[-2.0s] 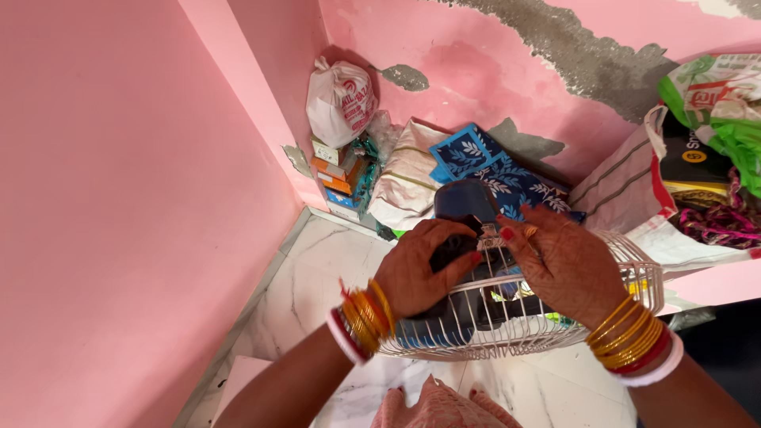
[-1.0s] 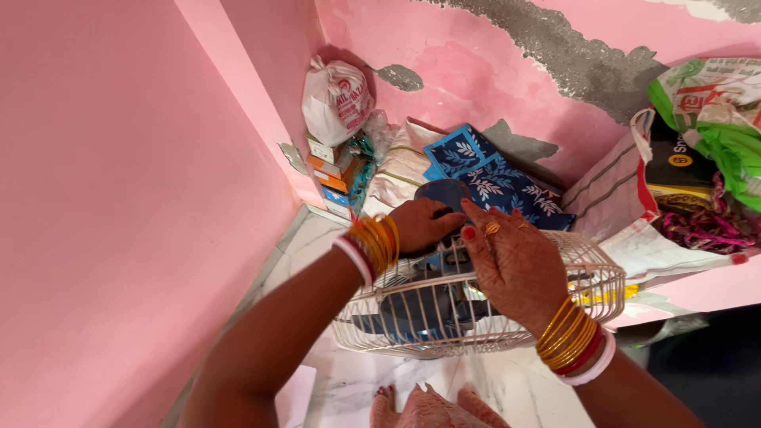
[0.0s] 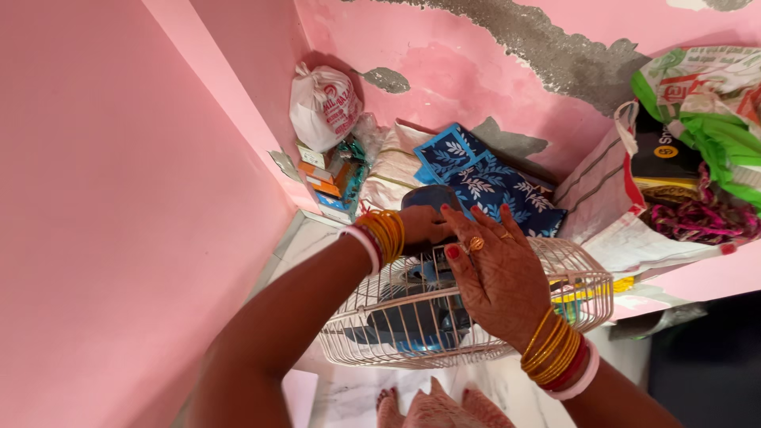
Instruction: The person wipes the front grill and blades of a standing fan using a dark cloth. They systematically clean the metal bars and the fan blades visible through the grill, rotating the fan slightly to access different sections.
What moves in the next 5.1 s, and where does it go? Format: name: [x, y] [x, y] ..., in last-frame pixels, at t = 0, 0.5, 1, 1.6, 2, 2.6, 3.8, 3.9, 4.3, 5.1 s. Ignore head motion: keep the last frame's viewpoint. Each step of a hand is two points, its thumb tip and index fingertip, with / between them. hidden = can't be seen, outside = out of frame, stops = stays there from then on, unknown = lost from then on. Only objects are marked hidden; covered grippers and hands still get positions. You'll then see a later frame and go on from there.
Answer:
blue standing fan with white wire grill: [464, 295] [469, 293] [463, 298] [461, 291] [464, 296] [470, 283] [462, 281] [457, 282] [460, 280] [470, 279]
dark cloth: [424, 247] [438, 237] [434, 244] [447, 231] [439, 241] [466, 227] [435, 233] [430, 229] [448, 218] [493, 158]
left hand: [455, 228]/[443, 230] [463, 207]/[456, 210] [451, 237]/[476, 231] [477, 229]/[479, 210] [470, 228]/[471, 218] [496, 222]/[494, 197] [473, 222]/[474, 216] [462, 229]/[471, 220] [470, 230]/[472, 224] [486, 118]/[496, 119]
right hand: [448, 250]/[448, 206] [466, 242]/[461, 205] [468, 244]/[468, 196] [476, 232]/[474, 190] [466, 242]/[470, 191] [502, 203]/[511, 153] [515, 219]/[507, 192] [514, 223]/[505, 192] [513, 225]/[510, 186] [507, 221]/[546, 143]

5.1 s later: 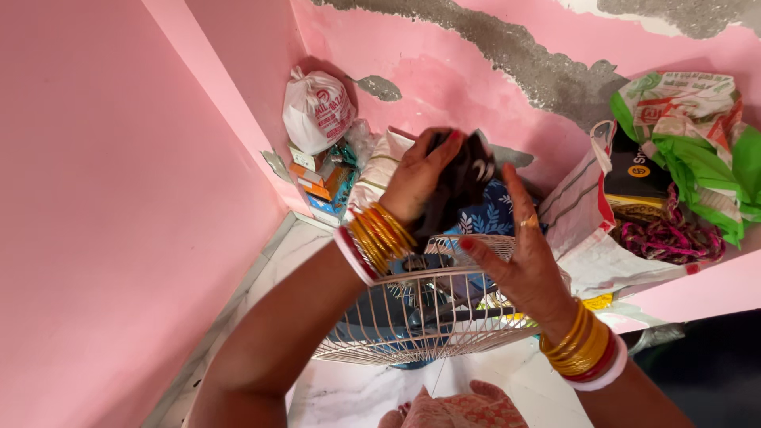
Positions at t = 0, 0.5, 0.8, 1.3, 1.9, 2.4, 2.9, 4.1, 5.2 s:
dark cloth: [461, 178] [489, 148] [492, 139] [491, 158] [476, 226] [479, 230] [494, 224] [470, 220] [501, 227]
left hand: [455, 140]/[467, 142] [497, 129]/[445, 73] [492, 115]/[446, 73] [545, 187]/[507, 117] [490, 250]/[456, 241] [489, 252]/[453, 243] [482, 246]/[446, 247] stops
right hand: [467, 241]/[508, 169] [541, 155]/[486, 156] [531, 151]/[484, 158] [526, 164]/[496, 150] [454, 236]/[439, 237] [460, 240]/[440, 240] [492, 224]/[477, 221] [435, 217]/[434, 222] [497, 227]/[490, 219]

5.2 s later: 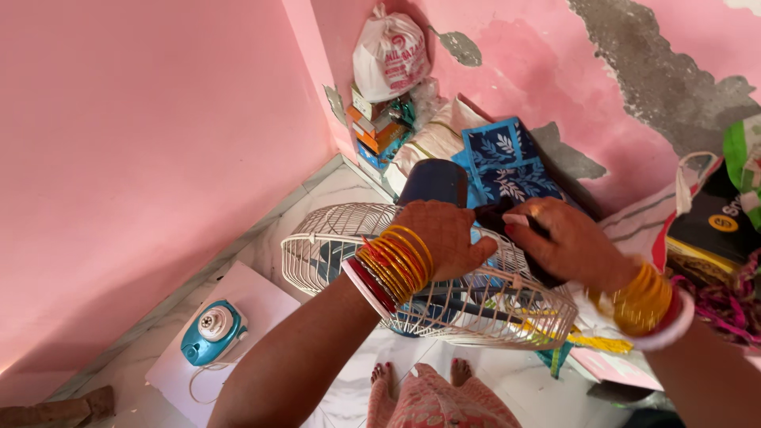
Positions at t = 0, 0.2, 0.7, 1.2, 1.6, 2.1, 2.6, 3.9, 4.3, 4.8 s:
blue standing fan with white wire grill: [428, 269] [426, 269] [430, 269] [419, 279] [409, 282] [398, 276] [425, 282] [434, 310] stops
dark cloth: [518, 233] [531, 260] [520, 240] [518, 256] [504, 266] [500, 302] [504, 325] [539, 274] [544, 297] [529, 329]
left hand: [492, 244]/[456, 234] [488, 231]/[457, 237] [489, 237]/[458, 233] [474, 242]/[462, 220] [473, 239]/[472, 210] [478, 225]/[464, 224] [483, 219]/[467, 217] [496, 260]/[492, 223] stops
right hand: [514, 232]/[511, 221] [541, 258]/[528, 240] [520, 228]/[521, 226] [525, 272]/[547, 247] [511, 249]/[522, 245] [484, 316]/[498, 304] [482, 333]/[495, 331] [526, 276]/[543, 262] [516, 320]/[542, 298] [497, 363]/[525, 334]

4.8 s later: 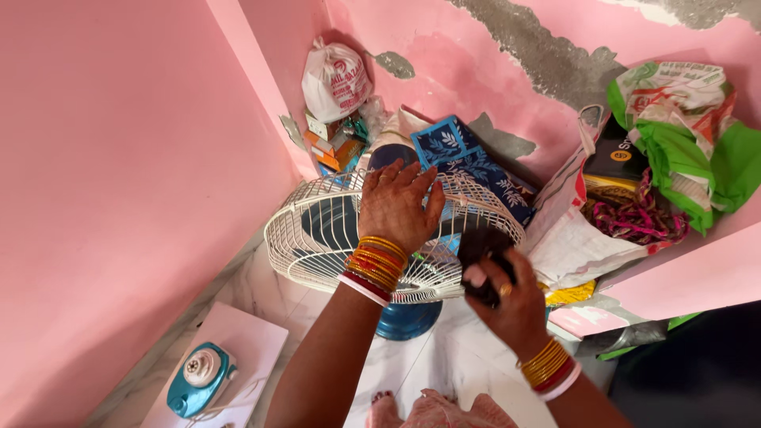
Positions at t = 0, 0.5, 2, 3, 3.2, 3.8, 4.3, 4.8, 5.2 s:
blue standing fan with white wire grill: [395, 235] [390, 235] [378, 237] [377, 241] [384, 240] [386, 234] stops
dark cloth: [486, 259] [497, 225] [485, 275] [500, 243] [489, 275] [514, 210] [495, 277] [513, 245] [513, 263]
left hand: [439, 188]/[433, 167] [442, 191]/[433, 171] [439, 198]/[430, 175] [442, 212]/[440, 185] [445, 213]/[444, 183] [471, 214]/[459, 187] stops
right hand: [469, 298]/[483, 262] [474, 244]/[518, 202] [468, 293]/[503, 266] [488, 248]/[518, 233] [467, 291]/[497, 270] [504, 207]/[510, 196] [478, 293]/[500, 272] [505, 251]/[524, 236] [502, 267]/[524, 251]

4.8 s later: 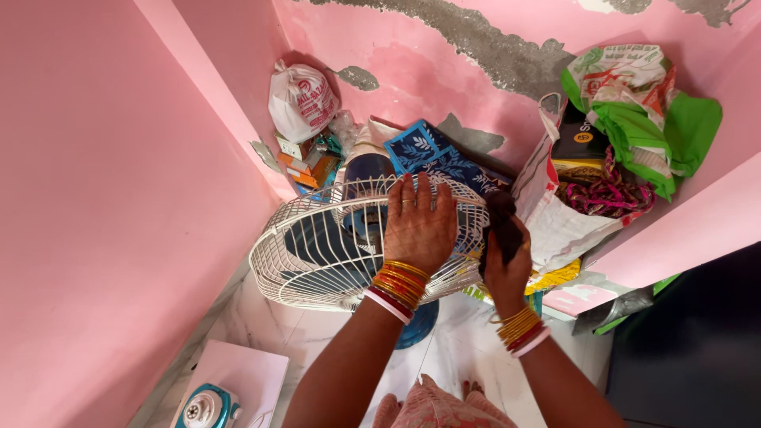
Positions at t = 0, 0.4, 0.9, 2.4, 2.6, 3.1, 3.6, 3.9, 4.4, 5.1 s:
dark cloth: [501, 227] [504, 245] [490, 269] [503, 206] [489, 249] [468, 195] [476, 229] [463, 185] stops
right hand: [493, 235]/[509, 217] [494, 250]/[512, 231] [481, 280]/[505, 262] [494, 203]/[506, 192] [476, 263]/[494, 241] [464, 215]/[474, 178] [461, 263]/[474, 233] [463, 185]/[468, 159] [457, 178]/[445, 165] [463, 180]/[450, 171]

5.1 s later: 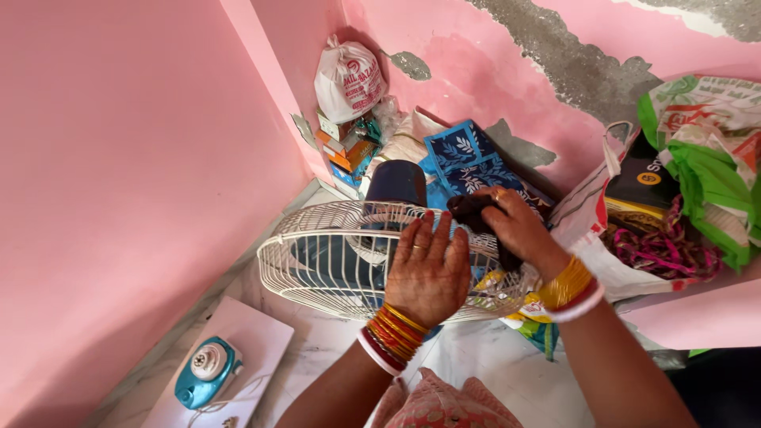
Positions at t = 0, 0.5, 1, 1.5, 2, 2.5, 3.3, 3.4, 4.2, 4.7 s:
dark cloth: [482, 220] [470, 188] [501, 226] [469, 210] [441, 201] [504, 221] [440, 201] [444, 201] [488, 219] [458, 204]
right hand: [485, 213]/[474, 200] [474, 188]/[464, 163] [520, 268]/[490, 197] [476, 218]/[450, 201] [445, 211]/[425, 203] [521, 244]/[488, 210] [440, 213]/[425, 209] [445, 214]/[428, 209] [500, 224]/[481, 203] [461, 217]/[445, 210]

